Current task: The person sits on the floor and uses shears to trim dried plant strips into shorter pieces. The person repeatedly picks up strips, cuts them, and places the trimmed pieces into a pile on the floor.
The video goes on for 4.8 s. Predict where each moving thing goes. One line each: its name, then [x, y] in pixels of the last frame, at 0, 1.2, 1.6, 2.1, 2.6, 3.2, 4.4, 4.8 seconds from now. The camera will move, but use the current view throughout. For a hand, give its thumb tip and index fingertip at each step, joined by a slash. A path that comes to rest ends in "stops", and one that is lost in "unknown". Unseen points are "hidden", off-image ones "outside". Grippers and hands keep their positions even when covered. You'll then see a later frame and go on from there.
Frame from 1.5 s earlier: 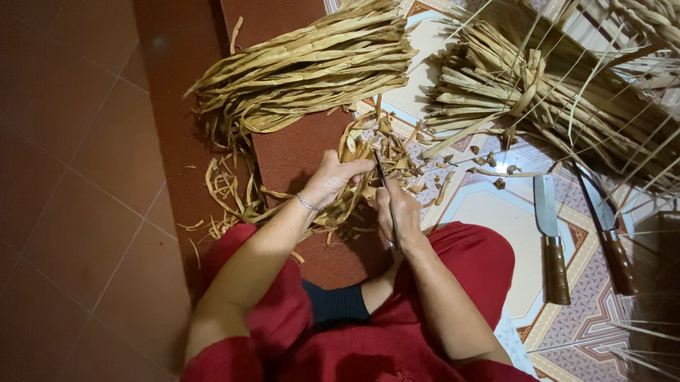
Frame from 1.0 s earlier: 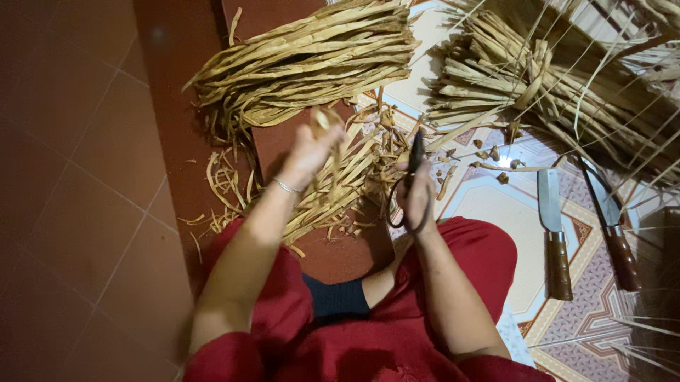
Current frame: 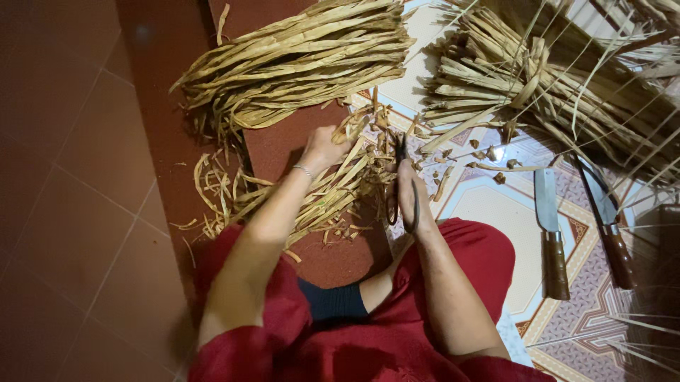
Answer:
black metal shears: [403, 178] [382, 194] [381, 202] [374, 210] [412, 195] [405, 185] [378, 206] [376, 207]
large bunch of dried plant strips: [297, 175] [302, 198] [307, 203] [306, 210] [267, 181] [286, 199] [307, 207] [310, 207]
left hand: [353, 143]/[346, 142] [365, 164]/[361, 167] [365, 172]/[362, 169] [363, 185]/[358, 187] [284, 132]/[286, 137] [343, 160]/[338, 160] [355, 175]/[349, 179] [360, 176]/[353, 175]
right hand: [406, 165]/[388, 172] [381, 187]/[374, 201] [373, 194]/[368, 182] [372, 203]/[362, 197] [425, 171]/[399, 177] [394, 173]/[392, 174] [372, 204]/[367, 183] [371, 207]/[368, 186]

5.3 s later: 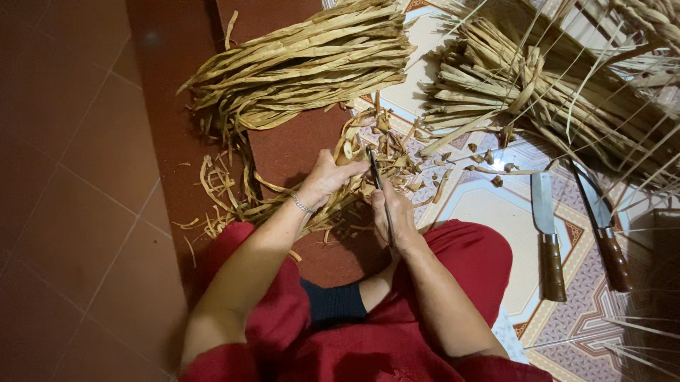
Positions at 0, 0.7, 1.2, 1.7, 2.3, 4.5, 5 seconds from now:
black metal shears: [380, 193] [430, 180] [425, 181] [384, 189] [386, 194] [359, 217] [359, 217]
large bunch of dried plant strips: [313, 191] [282, 157] [299, 196] [311, 188] [325, 194] [107, 218] outside
left hand: [367, 166]/[356, 168] [323, 132]/[319, 123] [372, 160]/[365, 153] [362, 151]/[354, 153] [369, 159]/[365, 159] outside unknown
right hand: [378, 190]/[375, 177] [467, 164]/[425, 161] [454, 161]/[413, 162] [382, 182]/[381, 172] [382, 186]/[380, 176] [198, 290]/[214, 157] [221, 253]/[207, 228]

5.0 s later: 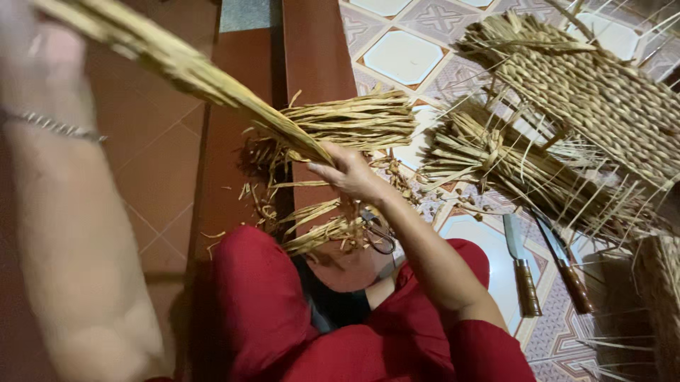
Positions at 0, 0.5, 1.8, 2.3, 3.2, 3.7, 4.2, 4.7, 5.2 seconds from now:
black metal shears: [374, 226] [374, 226] [374, 226] [372, 219] [401, 179] [400, 182] [410, 186] [415, 191] [422, 188]
large bunch of dried plant strips: [191, 72] [272, 155] [378, 167] [354, 150] [348, 160] stops
right hand: [313, 167]/[308, 153] [384, 172]/[386, 157] [428, 149]/[427, 142] [379, 214]/[385, 203] [416, 173]/[388, 169] [417, 166]/[384, 173] [421, 177]/[398, 179] [433, 178]/[401, 180] [439, 177]/[411, 179]

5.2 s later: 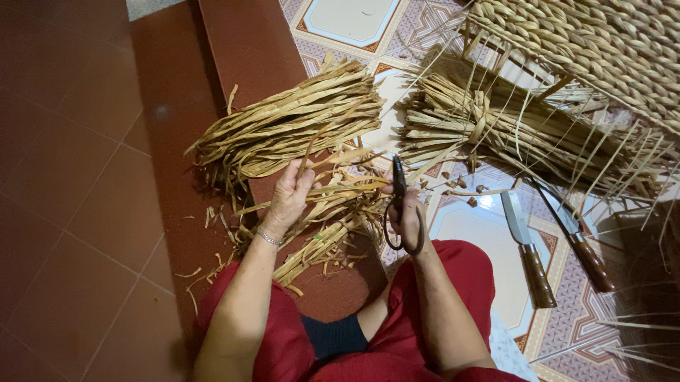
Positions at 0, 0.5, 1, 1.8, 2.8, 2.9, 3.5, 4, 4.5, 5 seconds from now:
black metal shears: [399, 203] [379, 204] [377, 203] [387, 194] [382, 210] [379, 213] [401, 196] [389, 212] [386, 201] [402, 204]
large bunch of dried plant strips: [308, 191] [312, 191] [316, 194] [319, 199] [284, 187] [283, 186] [286, 188] [282, 188] [280, 189] [276, 188]
left hand: [312, 173]/[315, 167] [324, 181]/[327, 169] [331, 183]/[333, 171] [333, 189]/[336, 178] [301, 173]/[298, 163] [298, 174]/[296, 162] [308, 183]/[308, 176] [296, 175]/[297, 166] [294, 177]/[297, 171] [287, 174]/[290, 169]
right hand: [417, 189]/[386, 189] [390, 202]/[366, 182] [377, 197]/[366, 180] [400, 182]/[374, 176] [395, 206]/[370, 195] [392, 202]/[367, 195] [410, 186]/[389, 181] [412, 192]/[371, 196] [416, 184]/[369, 187] [431, 180]/[394, 181]

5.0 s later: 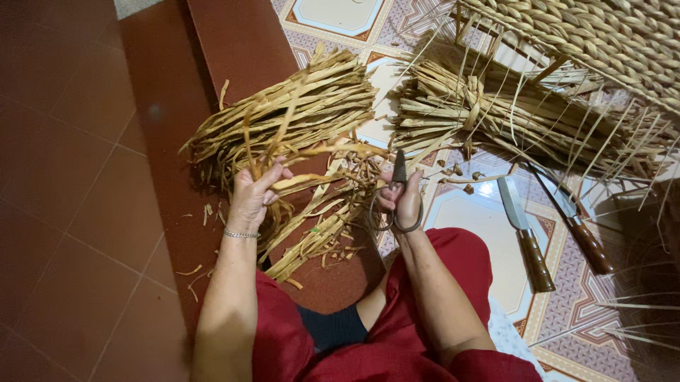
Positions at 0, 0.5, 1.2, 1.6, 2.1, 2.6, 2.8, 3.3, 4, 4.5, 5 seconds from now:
black metal shears: [397, 192] [355, 228] [364, 212] [369, 208] [368, 208] [367, 202] [363, 199] [362, 201] [406, 182] [377, 188] [371, 203]
large bunch of dried plant strips: [270, 180] [260, 177] [252, 181] [249, 184] [217, 149] [272, 18] outside [256, 94] [276, 93] stops
small bunch of dried plant strips: [312, 231] [312, 231] [312, 231] [312, 231] [312, 231] [312, 231] [312, 231] [312, 231] [312, 231] [323, 220] [320, 220]
left hand: [280, 165]/[283, 160] [271, 161]/[270, 156] [265, 164]/[264, 157] [274, 178]/[265, 155] [222, 139]/[218, 123] outside outside [160, 98]/[168, 103] [237, 129]/[237, 138] [335, 169]/[332, 167] [347, 171]/[348, 170]
right hand: [426, 168]/[389, 170] [373, 199]/[340, 214] [380, 180]/[349, 196] [385, 179]/[356, 190] [379, 181]/[353, 194] [378, 178]/[353, 190] [374, 176]/[349, 188] [374, 178]/[348, 190] [416, 159]/[397, 163] [366, 182]/[372, 178] [367, 198]/[361, 193]

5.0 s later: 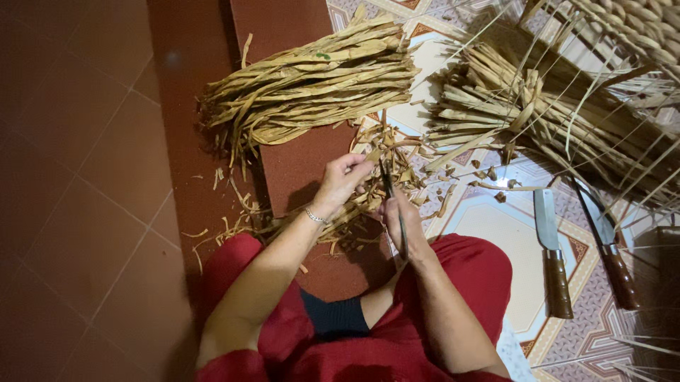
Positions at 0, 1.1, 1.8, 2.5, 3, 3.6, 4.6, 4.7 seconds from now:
black metal shears: [393, 204] [393, 208] [410, 197] [438, 188] [426, 184] [396, 198] [447, 189] [452, 188]
left hand: [372, 164]/[373, 163] [381, 177]/[379, 185] [348, 162]/[344, 162] [369, 200]/[360, 196] [391, 184]/[389, 174] [376, 167]/[372, 168] [383, 205]/[382, 195] [375, 212]/[378, 202]
right hand: [390, 200]/[383, 190] [391, 202]/[387, 193] [429, 178]/[399, 181] [421, 178]/[430, 168] [406, 178]/[416, 163] [394, 189]/[385, 185] [482, 179]/[439, 170] [488, 180]/[444, 168]

